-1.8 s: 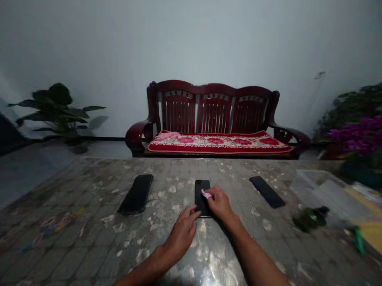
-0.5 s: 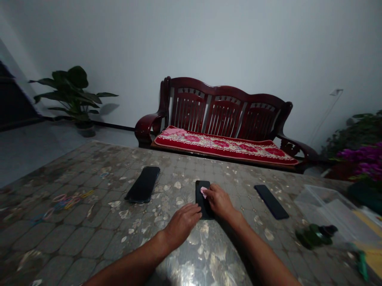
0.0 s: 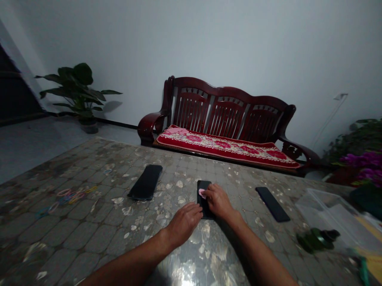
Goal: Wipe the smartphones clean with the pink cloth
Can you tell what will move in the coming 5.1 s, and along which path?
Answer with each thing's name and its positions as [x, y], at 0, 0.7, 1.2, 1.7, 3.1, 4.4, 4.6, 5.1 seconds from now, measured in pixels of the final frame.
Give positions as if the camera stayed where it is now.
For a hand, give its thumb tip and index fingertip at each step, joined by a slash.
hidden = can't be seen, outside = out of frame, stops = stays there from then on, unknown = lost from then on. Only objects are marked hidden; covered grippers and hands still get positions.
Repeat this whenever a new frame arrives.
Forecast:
small pink cloth: [202, 193] [205, 183] [204, 183] [205, 183] [204, 192] [205, 193] [202, 202] [209, 181]
right hand: [207, 195]/[201, 194] [209, 184]/[204, 185] [208, 185]/[203, 185] [208, 183]/[205, 185] [207, 193]/[203, 194] [210, 195]/[204, 196] [206, 204]/[203, 207] [210, 182]/[208, 183]

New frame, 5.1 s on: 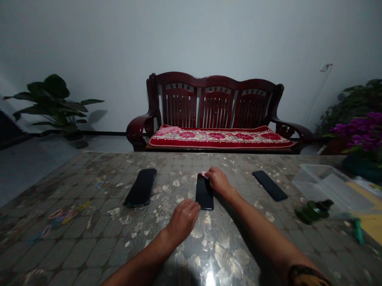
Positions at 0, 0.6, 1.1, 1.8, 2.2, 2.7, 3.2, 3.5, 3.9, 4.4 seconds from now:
small pink cloth: [205, 175] [204, 197] [203, 203] [202, 206] [214, 186] [212, 192] [207, 192] [212, 183] stops
left hand: [196, 209]/[201, 210] [196, 210]/[201, 210] [196, 209]/[200, 212] [207, 183]/[212, 180] [196, 183]/[198, 176] [190, 199]/[193, 185] [194, 205]/[190, 193] [195, 210]/[191, 197] [193, 208]/[191, 196] [188, 203]/[191, 192]
right hand: [206, 175]/[204, 176] [206, 197]/[206, 201] [208, 204]/[206, 208] [204, 209]/[205, 209] [216, 188]/[214, 189] [213, 193]/[212, 196] [209, 194]/[208, 195] [213, 183]/[212, 186] [213, 187]/[212, 190] [213, 184]/[212, 187]

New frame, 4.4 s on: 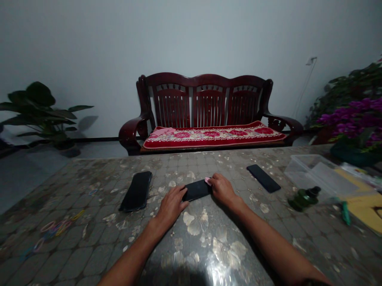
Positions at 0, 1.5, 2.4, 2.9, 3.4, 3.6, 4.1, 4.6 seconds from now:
small pink cloth: [208, 181] [188, 183] [187, 184] [207, 180] [206, 182] [207, 183] [207, 185] [204, 190]
left hand: [185, 202]/[188, 191] [185, 202]/[190, 198] [185, 203]/[191, 198] [185, 201]/[191, 198] [188, 197]/[189, 191] [186, 199]/[189, 185] stops
right hand: [208, 182]/[208, 184] [190, 186]/[188, 187] [187, 185]/[187, 186] [207, 181]/[206, 183] [208, 184]/[204, 184] [208, 184]/[206, 184] [209, 187]/[206, 187] [206, 193]/[201, 190]

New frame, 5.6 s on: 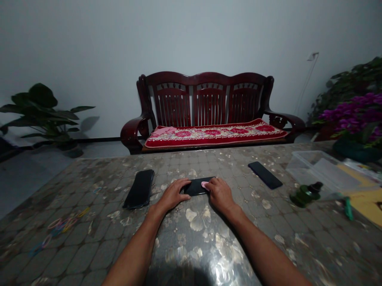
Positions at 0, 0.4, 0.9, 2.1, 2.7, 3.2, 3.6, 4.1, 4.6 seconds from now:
small pink cloth: [205, 185] [201, 188] [202, 186] [201, 188] [203, 186] [203, 186] [198, 189] [195, 191] [201, 186]
right hand: [208, 188]/[203, 186] [204, 192]/[199, 189] [205, 191]/[200, 187] [205, 192]/[200, 190] [207, 190]/[201, 187] [205, 189]/[201, 187] [203, 193]/[197, 191] [199, 196]/[194, 192] [205, 191]/[199, 187]

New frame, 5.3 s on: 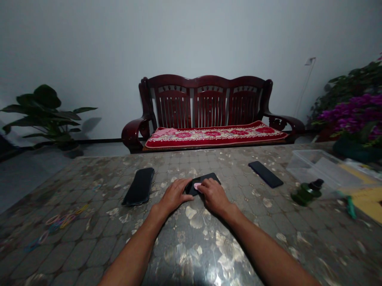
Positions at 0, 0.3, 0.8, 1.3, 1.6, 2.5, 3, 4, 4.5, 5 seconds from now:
dark smartphone: [202, 184] [202, 183] [203, 181] [201, 181] [201, 180] [200, 176] [200, 175] [203, 182] stops
small pink cloth: [198, 186] [213, 177] [216, 173] [215, 170] [207, 173] [212, 169] [204, 176] stops
left hand: [192, 198]/[193, 181] [192, 197]/[195, 185] [192, 191]/[195, 183] [190, 186]/[192, 184] [189, 184]/[191, 183] [188, 184]/[191, 180] [189, 183]/[192, 180] [196, 199]/[199, 190] [198, 199]/[198, 196] [199, 199]/[197, 197]
right hand: [202, 191]/[196, 187] [216, 178]/[212, 178] [222, 177]/[212, 171] [220, 174]/[212, 169] [210, 178]/[204, 174] [215, 175]/[209, 170] [210, 181]/[202, 176] [208, 183]/[203, 181] stops

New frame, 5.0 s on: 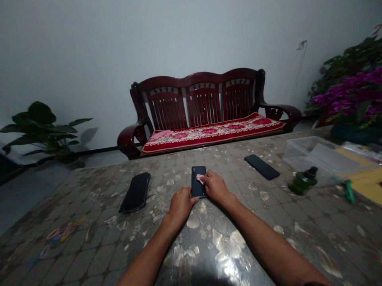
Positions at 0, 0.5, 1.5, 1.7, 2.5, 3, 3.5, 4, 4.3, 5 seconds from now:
small pink cloth: [200, 178] [200, 179] [199, 170] [196, 176] [197, 167] [197, 168] [197, 168] [194, 171] [194, 172] [190, 181]
left hand: [195, 199]/[193, 197] [194, 200]/[193, 198] [197, 204]/[203, 200] stops
right hand: [205, 181]/[199, 180] [205, 181]/[198, 180] [203, 171]/[199, 172] [199, 176]/[197, 179] [201, 168]/[197, 169] [201, 168]/[196, 169] [201, 169]/[197, 170] [199, 171]/[195, 173] [198, 173]/[194, 175] [197, 179]/[191, 182]

